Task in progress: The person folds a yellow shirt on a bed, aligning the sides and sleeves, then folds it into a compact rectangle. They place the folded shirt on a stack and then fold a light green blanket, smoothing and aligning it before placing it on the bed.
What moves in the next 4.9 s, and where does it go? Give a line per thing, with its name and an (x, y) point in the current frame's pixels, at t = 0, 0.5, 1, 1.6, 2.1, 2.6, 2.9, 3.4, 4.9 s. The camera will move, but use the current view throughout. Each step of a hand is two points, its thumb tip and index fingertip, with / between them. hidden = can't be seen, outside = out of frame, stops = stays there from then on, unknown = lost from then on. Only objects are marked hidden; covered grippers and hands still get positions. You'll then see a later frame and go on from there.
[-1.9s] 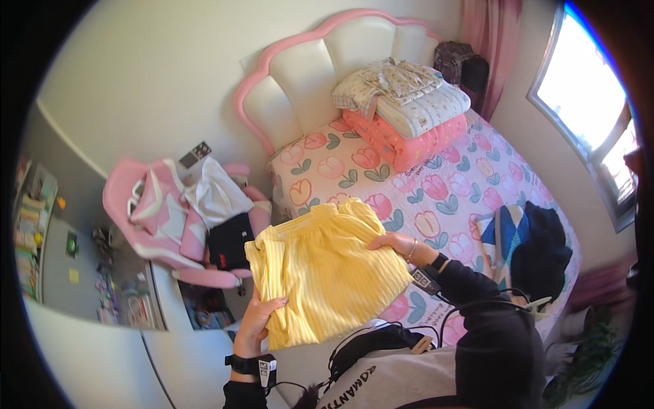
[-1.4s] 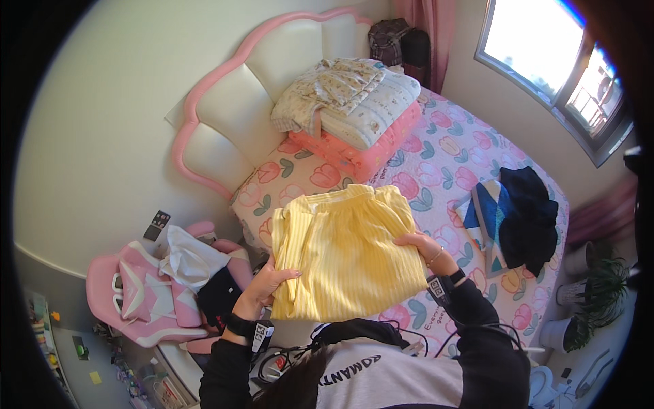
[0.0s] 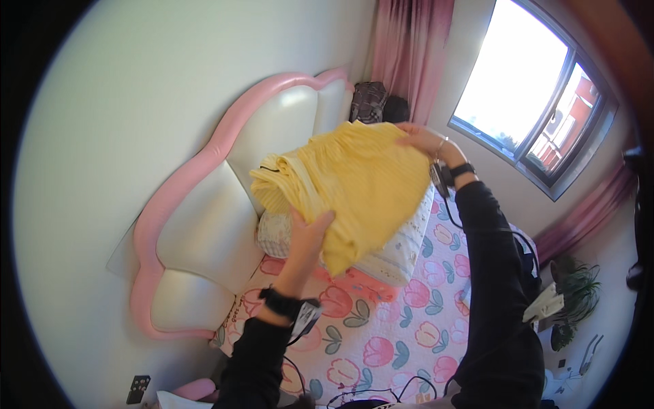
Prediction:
light green quilted blanket with patterned reverse: (465, 299) (465, 299) (465, 299) (465, 299) (465, 299) (465, 299) (465, 299) (465, 299) (508, 303)
left hand: (332, 217)/(312, 195) (356, 217)/(338, 213) (301, 197)/(304, 199) (301, 192)/(301, 189) (305, 199)/(301, 194) (295, 194)/(287, 188) (280, 255)/(277, 251) (273, 349)/(274, 351) (376, 392)/(373, 391)
right hand: (400, 145)/(393, 132) (391, 209)/(389, 217) (384, 198)/(384, 205) (381, 185)/(380, 184) (390, 204)/(394, 203) (384, 211)/(396, 208) (389, 254)/(394, 247) (441, 407)/outside (540, 294)/(535, 296)

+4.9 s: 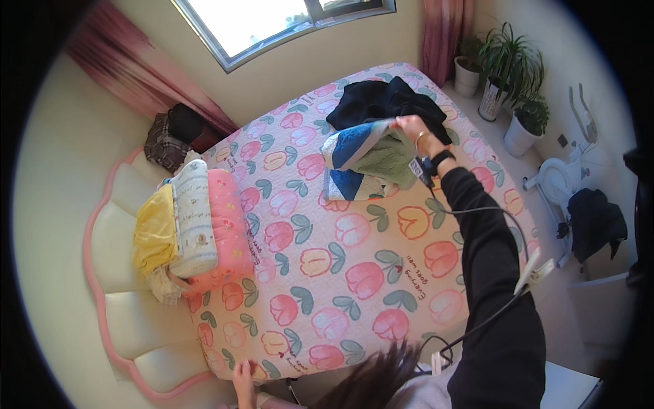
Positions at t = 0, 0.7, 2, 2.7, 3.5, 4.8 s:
light green quilted blanket with patterned reverse: (368, 162) (295, 342) (266, 340) (316, 379) (299, 337) (243, 346)
left hand: (244, 361)/(250, 360) (149, 359)/(93, 303) (119, 385)/(96, 389) outside outside/(181, 403) outside
right hand: (395, 117)/(389, 126) (85, 349)/(85, 332) unknown

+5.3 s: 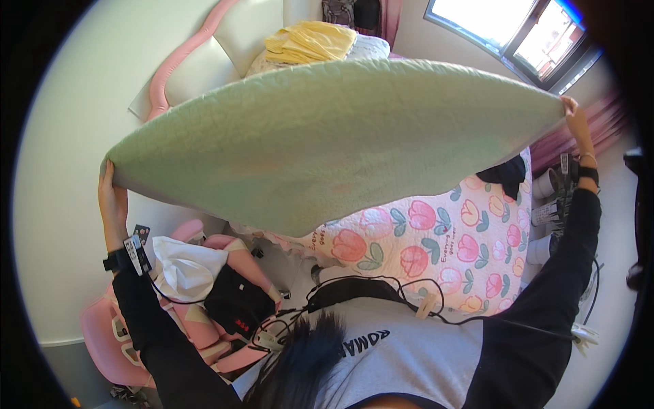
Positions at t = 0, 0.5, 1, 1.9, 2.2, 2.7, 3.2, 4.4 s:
light green quilted blanket with patterned reverse: (332, 138) (298, 131) (358, 77) (343, 96) (369, 55) (343, 34) (308, 74) (309, 56)
left hand: (107, 163)/(115, 153) (89, 172)/(92, 159) (157, 107)/(163, 96) (200, 152)/(204, 147) (221, 137)/(222, 139) (210, 110)/(216, 109) (205, 118)/(209, 117) (213, 61)/(224, 55)
right hand: (565, 104)/(559, 96) (576, 114)/(566, 103) (582, 74)/(576, 66) (499, 86)/(499, 84) (509, 24)/(514, 22) outside (335, 22)/(334, 9) (329, 114)/(305, 118)

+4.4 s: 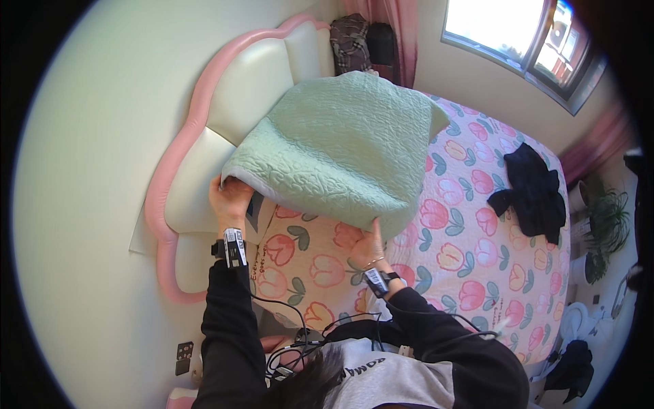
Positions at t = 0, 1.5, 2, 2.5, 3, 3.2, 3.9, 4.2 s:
light green quilted blanket with patterned reverse: (342, 148) (347, 43) (368, 21) (370, 55) (379, 13) (379, 25) (339, 153) (345, 159)
left hand: (218, 175)/(230, 163) (218, 15)/(234, 16) outside (247, 9)/(258, 20) outside (184, 26)/(202, 23) (223, 182)/(231, 178) (230, 198)/(235, 197)
right hand: (376, 220)/(348, 225) (462, 14)/(456, 17) outside/(478, 2) (484, 32)/(477, 38) outside (493, 28)/(487, 41) (430, 214)/(428, 210) (415, 229)/(414, 223)

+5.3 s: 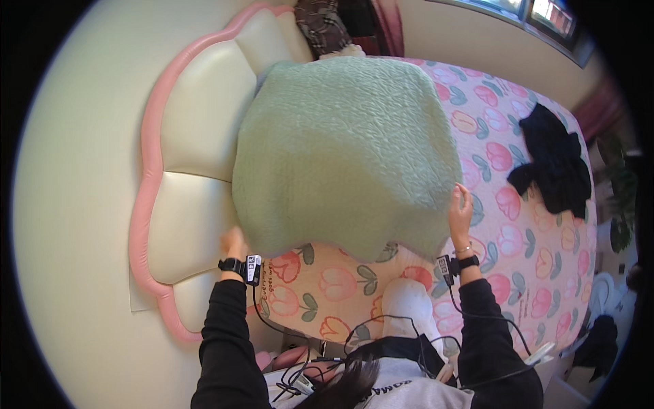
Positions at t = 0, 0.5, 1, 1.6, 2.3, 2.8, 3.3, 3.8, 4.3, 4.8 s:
light green quilted blanket with patterned reverse: (345, 158) (346, 152) (352, 157) (351, 155) (360, 159) (367, 161) (355, 148) (340, 166) (342, 153) (347, 150)
left hand: (236, 226)/(229, 228) (249, 100)/(246, 102) (253, 125)/(252, 129) (244, 139)/(244, 139) (223, 189)/(228, 190) (274, 237)/(281, 249) (298, 235)/(316, 246) (284, 252)/(282, 251) (285, 238)/(276, 227) (251, 173)/(251, 171)
right hand: (458, 190)/(458, 186) (467, 202)/(462, 210) (466, 221)/(471, 224) (464, 219)/(469, 224) (459, 219)/(450, 228) (461, 238)/(462, 239) (423, 174)/(423, 167) (425, 244)/(435, 222) (424, 262)/(428, 250) (425, 278)/(439, 258)

